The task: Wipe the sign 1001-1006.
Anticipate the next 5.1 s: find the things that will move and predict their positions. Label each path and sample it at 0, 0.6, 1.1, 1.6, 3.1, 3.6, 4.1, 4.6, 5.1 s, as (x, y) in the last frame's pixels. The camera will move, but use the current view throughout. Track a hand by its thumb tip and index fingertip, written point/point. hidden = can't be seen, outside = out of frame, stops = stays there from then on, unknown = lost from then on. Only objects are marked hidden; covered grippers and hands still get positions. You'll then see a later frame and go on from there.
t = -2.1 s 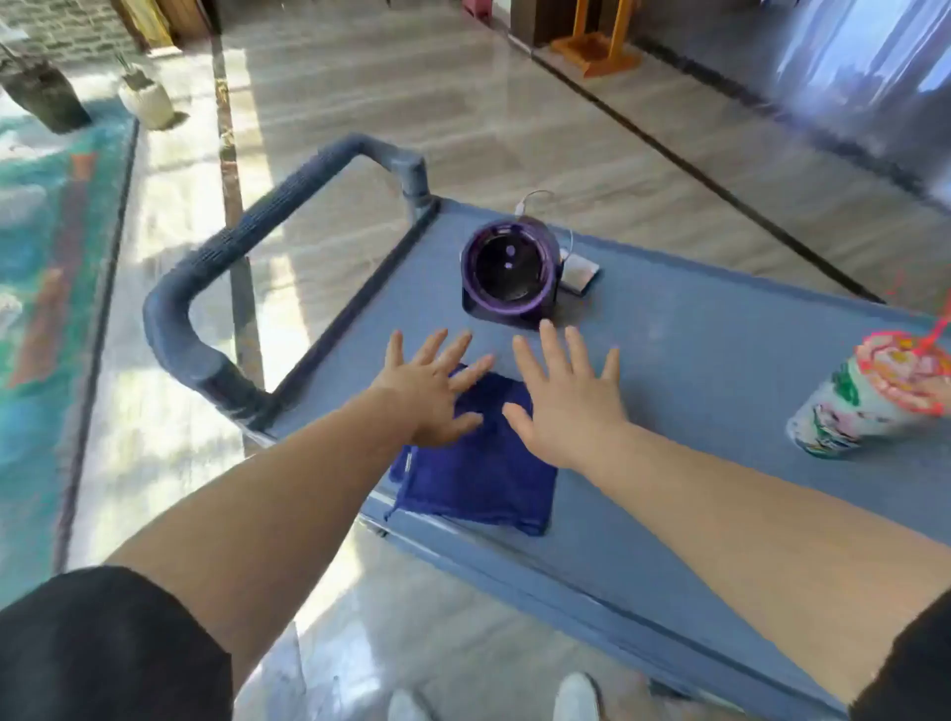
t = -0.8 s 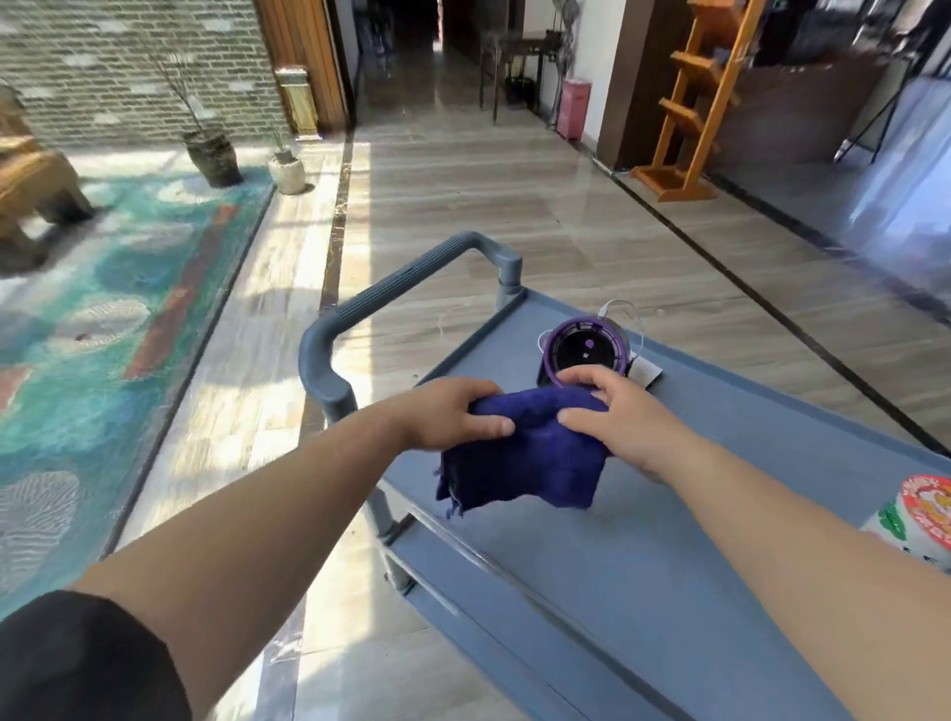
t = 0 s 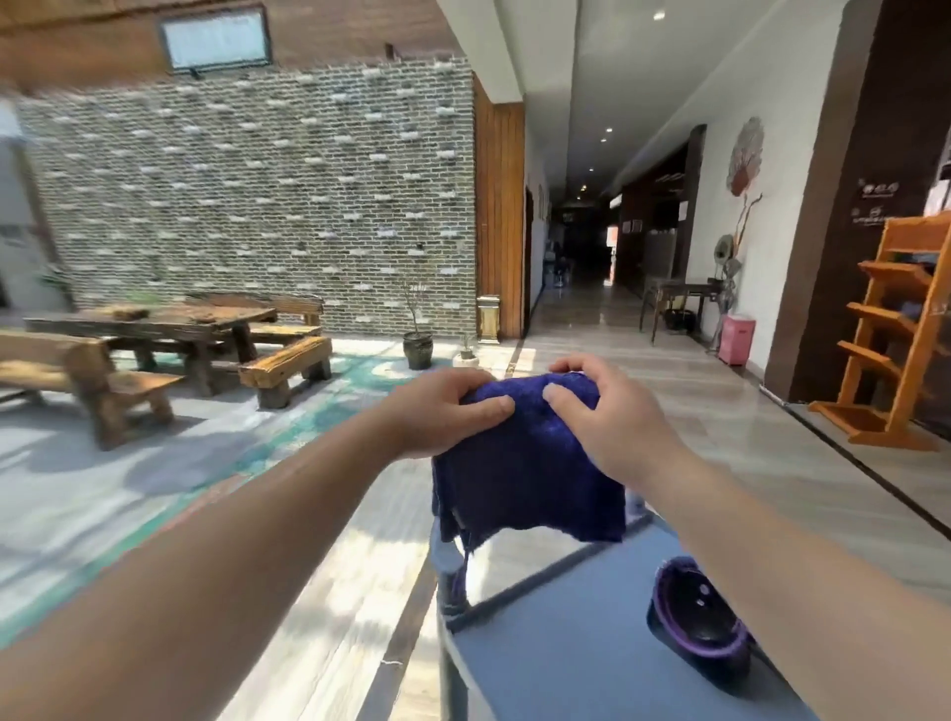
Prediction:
blue towel: (528, 461) outside hidden hidden hidden hidden hidden hidden hidden
left hand: (512, 400)/(497, 415) outside unknown
right hand: (551, 385)/(546, 370) outside unknown

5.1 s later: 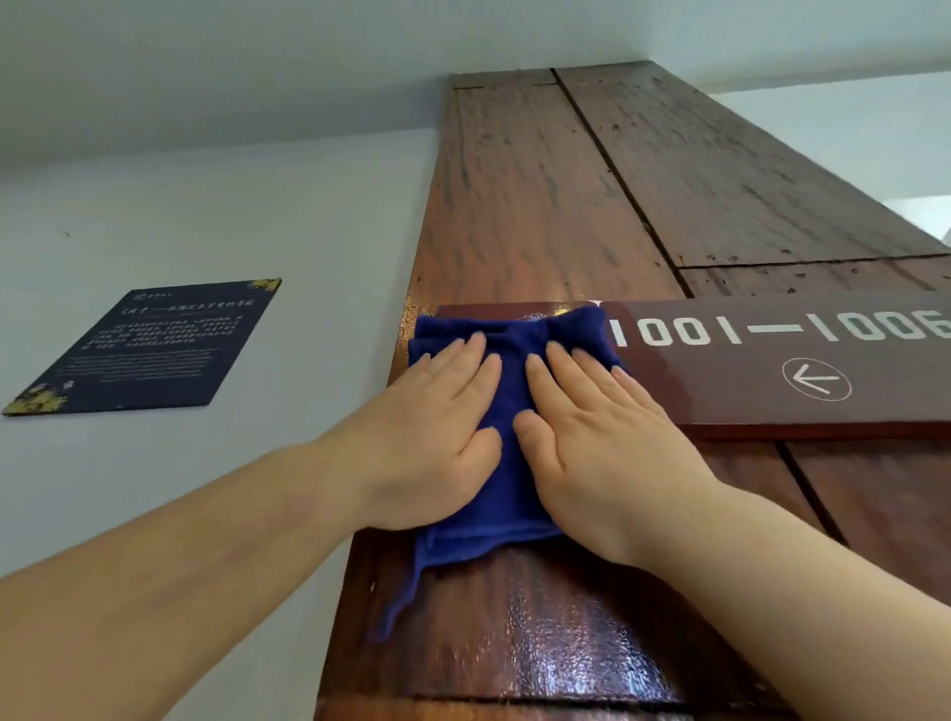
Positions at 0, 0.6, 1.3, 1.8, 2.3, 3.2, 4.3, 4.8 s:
blue towel: (508, 424) (547, 393) (821, 355) outside (652, 409) (742, 410) outside (946, 339)
left hand: (496, 425)/(497, 344) (543, 397)/(534, 322) (842, 358)/(792, 297) outside/(948, 298) (650, 410)/(635, 332) (756, 396)/(727, 340) outside/(944, 273) (945, 300)/(900, 272)
right hand: (532, 417)/(521, 347) (560, 395)/(560, 338) (844, 374)/(814, 329) outside (660, 384)/(666, 319) (765, 403)/(754, 335) outside unknown

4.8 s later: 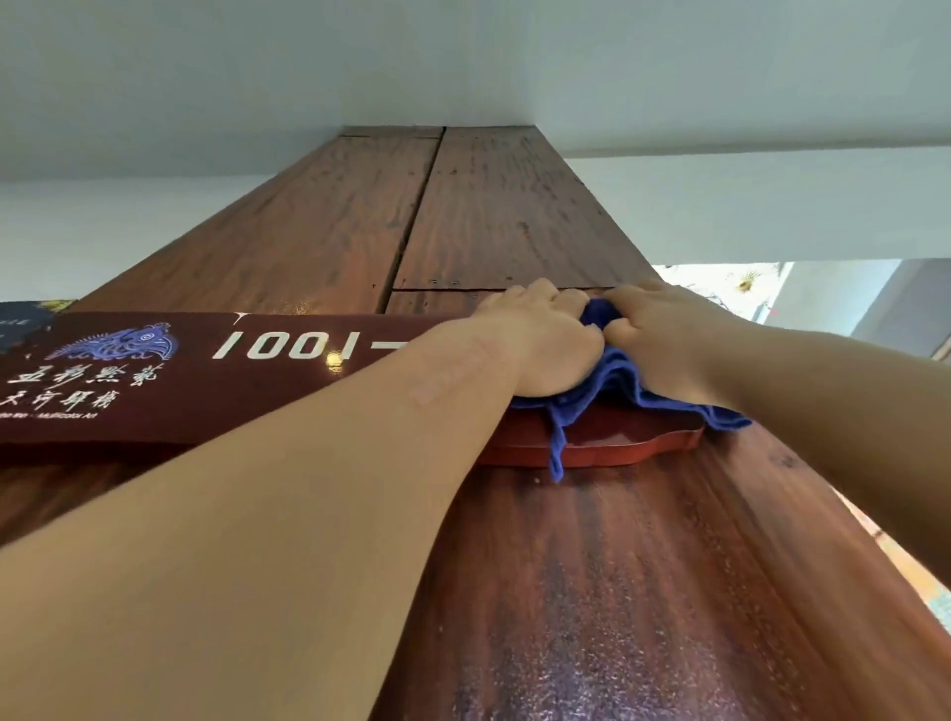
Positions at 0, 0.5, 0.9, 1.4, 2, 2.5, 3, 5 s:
blue towel: (609, 364) (495, 349) (275, 340) (150, 348) (104, 357) (123, 359) (393, 357) (632, 393)
left hand: (586, 321)/(577, 296) (464, 322)/(471, 323) (241, 309)/(274, 304) (93, 319)/(144, 311) (55, 326)/(86, 340) (84, 315)/(87, 338) (351, 336)/(369, 332) unknown

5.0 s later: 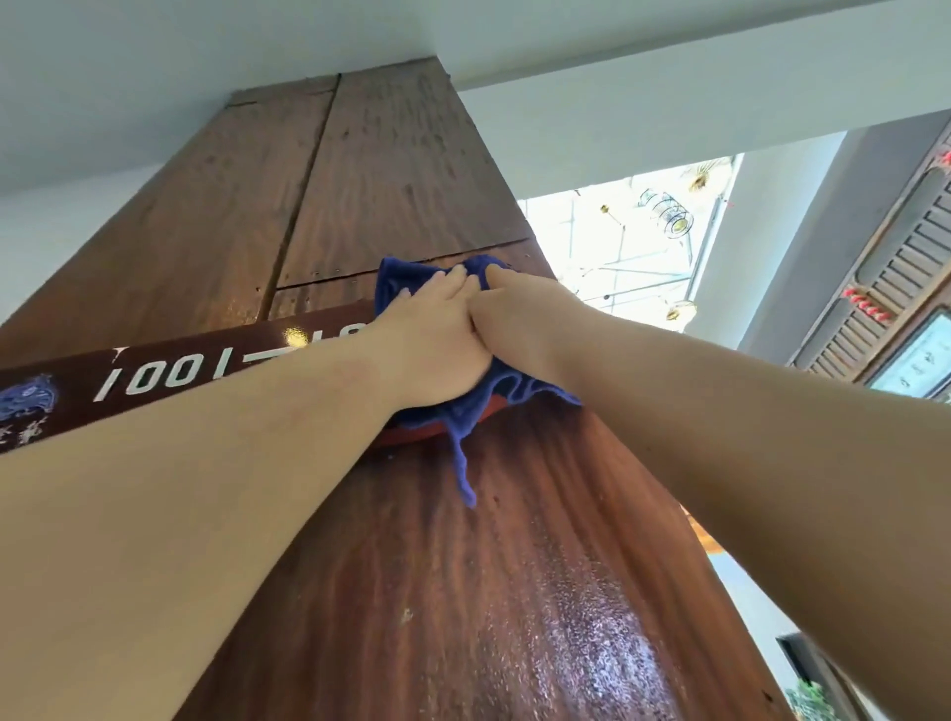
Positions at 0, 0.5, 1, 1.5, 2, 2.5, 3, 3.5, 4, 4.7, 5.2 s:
blue towel: (483, 357) (499, 412) (496, 369) (481, 395) (303, 432) (10, 475) outside outside (150, 466) (512, 410) (87, 402)
right hand: (486, 295)/(473, 303) (517, 414)/(517, 402) (502, 346)/(489, 339) (490, 407)/(482, 331) (283, 454)/(297, 370) (10, 496)/(51, 447) outside outside (195, 483)/(185, 424) (535, 388)/(529, 352) (120, 383)/(136, 340)

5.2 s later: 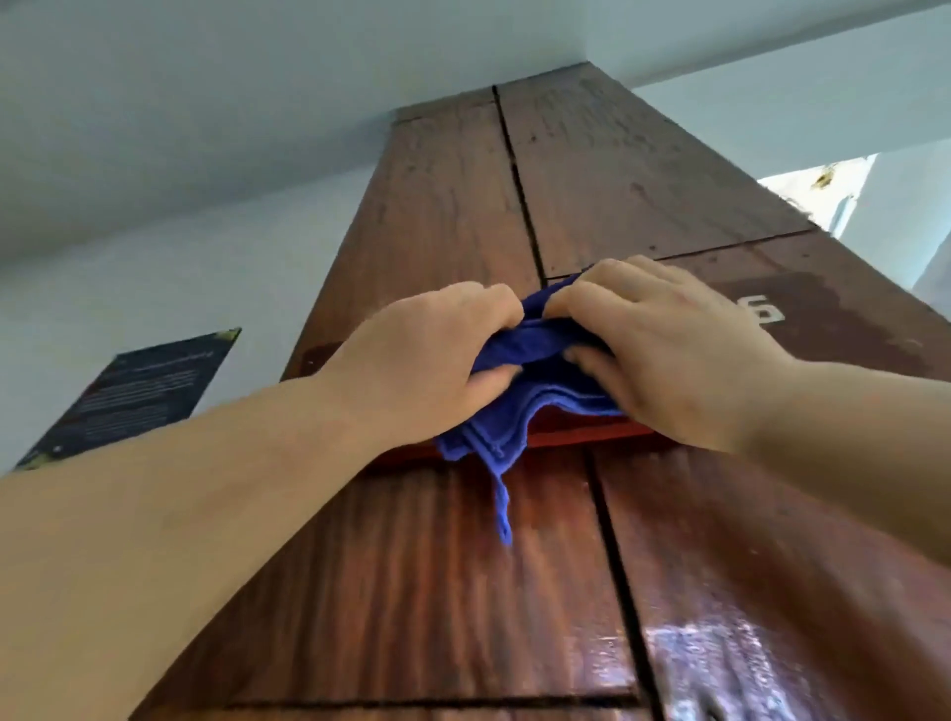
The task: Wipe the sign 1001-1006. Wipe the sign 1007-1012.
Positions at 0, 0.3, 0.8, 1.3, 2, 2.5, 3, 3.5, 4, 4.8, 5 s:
blue towel: (532, 364) (254, 374) (213, 389) (277, 399) (277, 382) (265, 402) (224, 507) (274, 543) hidden hidden hidden
left hand: (516, 365)/(508, 337) (233, 356)/(225, 332) (148, 397)/(165, 357) (233, 426)/(242, 392) (251, 398)/(246, 386) (239, 421)/(219, 426) (200, 530)/(181, 515) (219, 579)/(246, 545) unknown
right hand: (573, 348)/(557, 313) (287, 336)/(276, 307) (233, 334)/(214, 302) (266, 344)/(275, 344) (265, 332)/(267, 331) (268, 349)/(258, 362) (208, 428)/(217, 432) (277, 460)/(275, 463) unknown

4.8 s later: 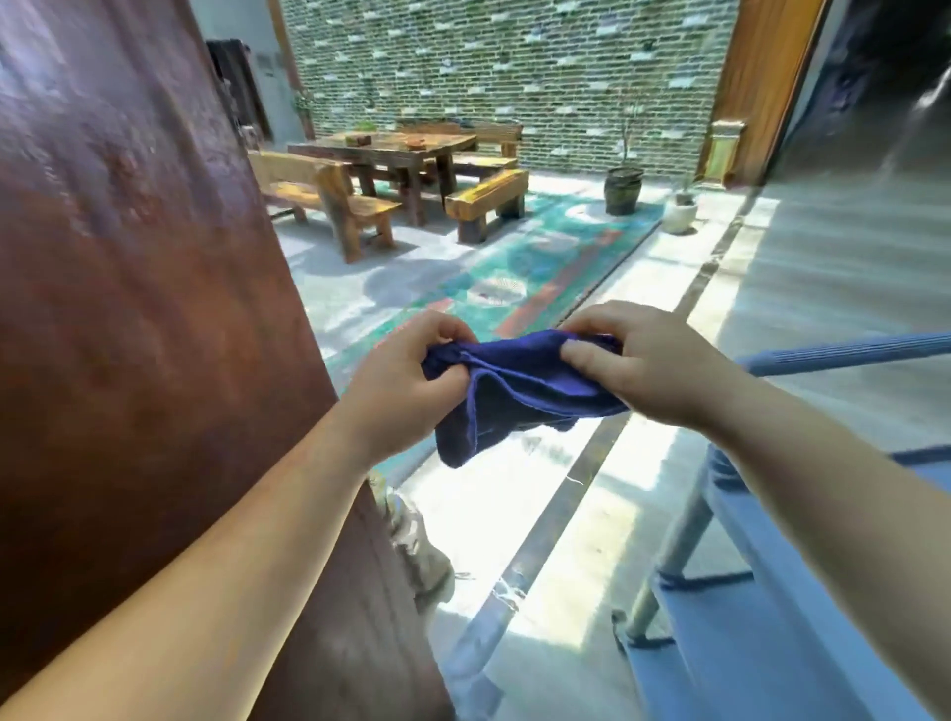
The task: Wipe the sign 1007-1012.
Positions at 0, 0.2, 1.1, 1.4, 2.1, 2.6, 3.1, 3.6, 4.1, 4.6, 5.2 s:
blue towel: (517, 387) (540, 352) (526, 230) (519, 214) (304, 194) (179, 69) outside outside outside hidden hidden
left hand: (461, 370)/(478, 352) (498, 339)/(508, 319) (501, 223)/(508, 204) (500, 203)/(506, 183) (294, 175)/(290, 157) (182, 37)/(182, 10) outside outside unknown
right hand: (563, 342)/(554, 343) (582, 310)/(569, 310) (547, 203)/(542, 204) (533, 191)/(526, 196) (289, 167)/(280, 171) (132, 22)/(121, 18) outside outside outside unknown

